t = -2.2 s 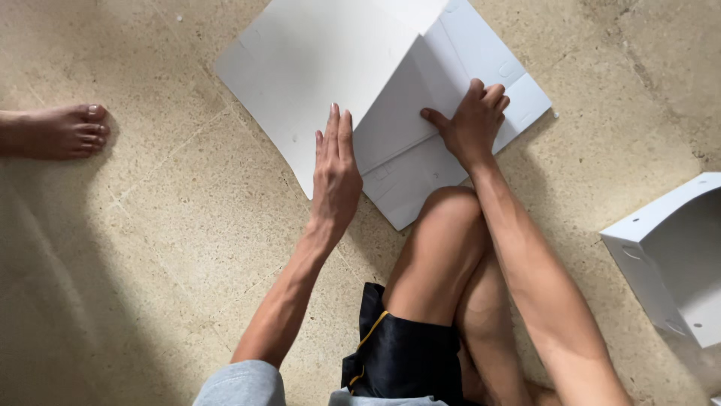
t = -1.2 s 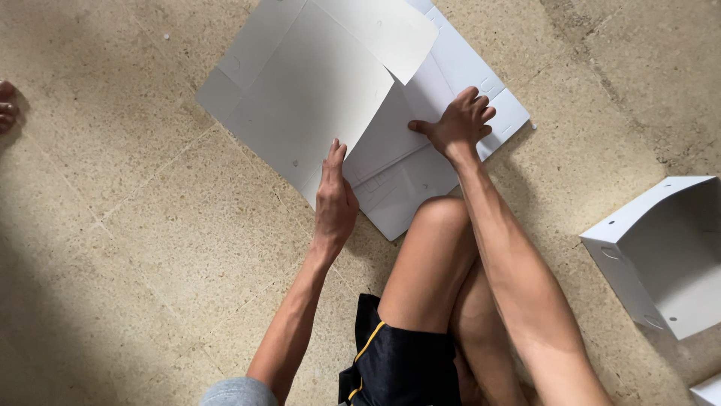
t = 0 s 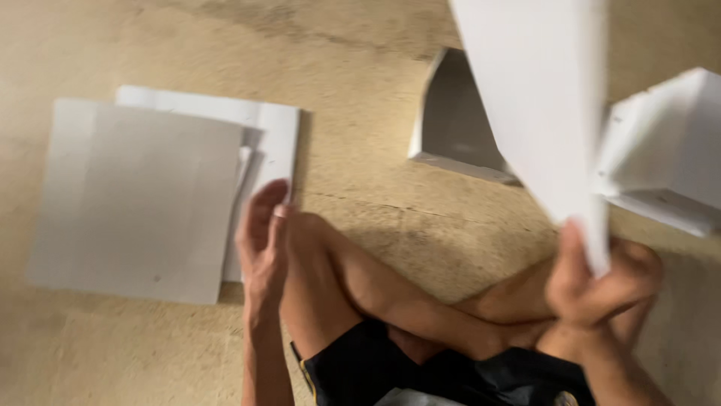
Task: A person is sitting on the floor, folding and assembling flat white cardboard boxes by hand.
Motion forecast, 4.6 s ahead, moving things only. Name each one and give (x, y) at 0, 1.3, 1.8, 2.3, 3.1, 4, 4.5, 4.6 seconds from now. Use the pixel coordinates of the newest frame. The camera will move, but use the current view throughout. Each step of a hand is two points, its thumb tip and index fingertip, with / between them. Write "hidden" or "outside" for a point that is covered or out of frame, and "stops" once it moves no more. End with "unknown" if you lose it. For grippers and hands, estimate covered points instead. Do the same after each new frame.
small cardboard lid sheet: (539, 107) (574, 307) (608, 278) (602, 281) (618, 286) (602, 283) (593, 285) (594, 285)
left hand: (286, 206)/(281, 179) (568, 261)/(560, 240) (594, 235)/(602, 210) (585, 221)/(598, 201) (568, 239)/(608, 206) (607, 309)/(654, 296) (604, 327)/(659, 303) (603, 327)/(661, 302)
right hand: (569, 226)/(594, 266) (673, 324)/(717, 321) (611, 304)/(647, 322) (620, 306)/(630, 326) (649, 315)/(654, 329) (632, 319)/(663, 311) (641, 306)/(654, 306) (648, 303)/(660, 303)

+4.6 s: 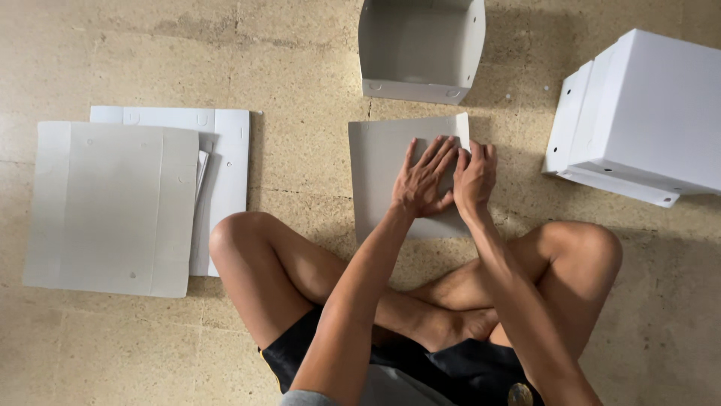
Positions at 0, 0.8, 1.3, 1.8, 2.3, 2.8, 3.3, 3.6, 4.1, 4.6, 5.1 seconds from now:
left hand: (450, 198)/(457, 146) (446, 182)/(449, 157) (440, 174)/(447, 146) (432, 169)/(442, 147) (431, 169)/(441, 150) (418, 155)/(426, 151) (377, 183)/(361, 154) (402, 185)/(383, 149) (390, 166)/(380, 134) (404, 191)/(381, 159) (394, 150)/(379, 120)
right hand: (460, 152)/(467, 145) (437, 181)/(452, 155) (439, 148)/(451, 125) (456, 187)/(452, 165) (440, 244)/(453, 219) (416, 182)/(412, 154) (402, 176)/(410, 146) (403, 174)/(409, 144) (407, 175)/(412, 145) (411, 172)/(413, 144) (414, 173)/(413, 146)

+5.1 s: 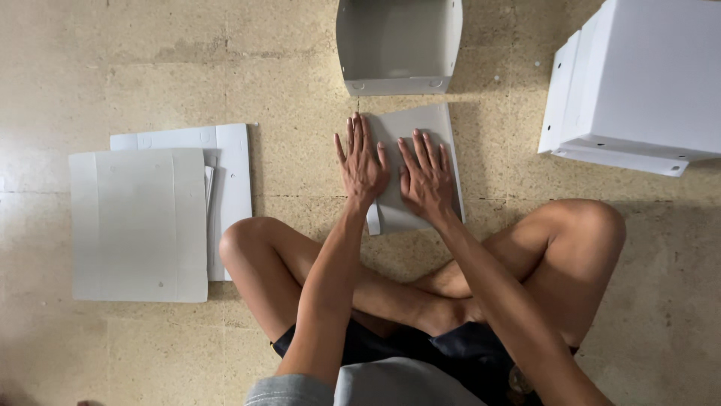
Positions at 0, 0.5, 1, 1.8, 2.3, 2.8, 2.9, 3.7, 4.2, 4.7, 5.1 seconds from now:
small cardboard lid sheet: (407, 169) (387, 179) (397, 182) (393, 173) (388, 174) (394, 173) (395, 174) (395, 175) (395, 177) (391, 178) (389, 176)
left hand: (382, 146)/(364, 118) (329, 194)/(308, 164) (414, 202)/(413, 169) (432, 172)/(435, 133) (431, 174)/(432, 134) (431, 172)/(430, 136) (431, 173)/(429, 137) (431, 172)/(429, 136) (431, 175)/(424, 141) (435, 178)/(426, 142) (431, 170)/(426, 141)
right hand: (403, 166)/(399, 139) (438, 205)/(487, 181) (440, 159)/(452, 153) (439, 159)/(452, 157) (437, 158)/(441, 160) (451, 196)/(462, 196) (451, 202)/(465, 201) (458, 217)/(463, 193) (451, 202)/(465, 195) (445, 195)/(447, 175) (430, 192)/(432, 163)

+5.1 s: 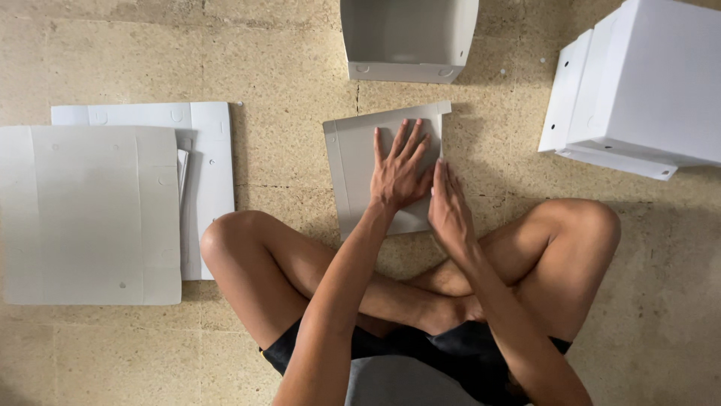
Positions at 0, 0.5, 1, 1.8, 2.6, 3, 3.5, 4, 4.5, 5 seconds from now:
left hand: (435, 168)/(430, 137) (429, 171)/(432, 126) (426, 172)/(434, 125) (440, 169)/(435, 125) (424, 167)/(433, 131) (352, 168)/(307, 165) (350, 181)/(330, 181) (352, 186)/(343, 187) (361, 189)/(348, 162) (356, 187)/(337, 144)
right hand: (433, 192)/(437, 161) (423, 157)/(433, 130) (443, 160)/(435, 138) (435, 214)/(437, 183) (431, 170)/(434, 139) (421, 151)/(431, 118) (371, 181)/(367, 148) (358, 163)/(338, 131) (367, 156)/(351, 123) (366, 165)/(360, 133)

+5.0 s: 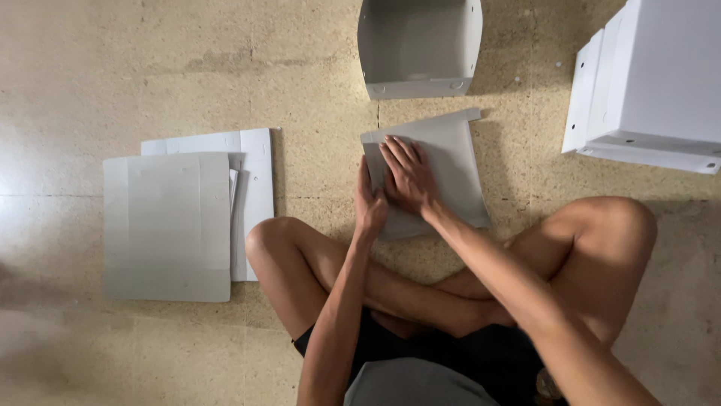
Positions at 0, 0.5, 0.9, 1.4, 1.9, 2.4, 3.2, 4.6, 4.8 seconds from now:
small cardboard lid sheet: (424, 177) (430, 174) (431, 176) (431, 175) (431, 176) (433, 172) stops
left hand: (379, 194)/(360, 156) (375, 192)/(370, 176) (383, 218)/(376, 210) (374, 225)/(380, 210) (387, 186)/(378, 174) (392, 199)/(381, 158) (406, 186)/(389, 134) (414, 162)/(397, 130) (390, 166)/(378, 132)
right hand: (388, 174)/(381, 145) (388, 221)/(396, 173) (387, 219)/(398, 173) (395, 211)/(397, 174) (397, 202)/(394, 171) (400, 179)/(395, 146) (416, 157)/(405, 125) (452, 177)/(452, 153) (476, 169)/(496, 151)

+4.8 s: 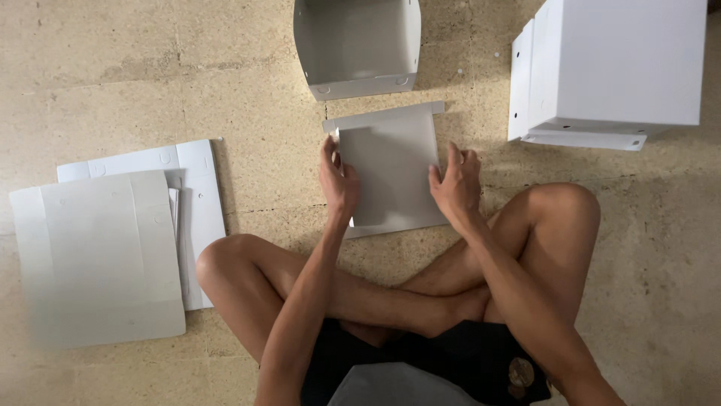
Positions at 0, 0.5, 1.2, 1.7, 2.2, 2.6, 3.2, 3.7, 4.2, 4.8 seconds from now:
small cardboard lid sheet: (390, 170) (384, 181) (385, 196) (384, 205) (384, 210) (376, 216) (369, 216) stops
left hand: (346, 171)/(330, 137) (331, 159)/(328, 148) (339, 171)/(320, 142) (332, 167)/(328, 147) (332, 161)/(329, 154) (393, 163)/(402, 145) (403, 152)/(412, 148) (401, 154)/(409, 153) (403, 152)/(409, 151) (398, 146)/(403, 148)
right hand: (432, 168)/(450, 148) (429, 174)/(436, 160) (442, 157)/(444, 140) (441, 166)/(433, 146) (435, 165)/(428, 152) (424, 166)/(416, 153) (414, 167)/(413, 154) (414, 166)/(413, 161) (414, 168)/(413, 166) (416, 159)/(413, 168)

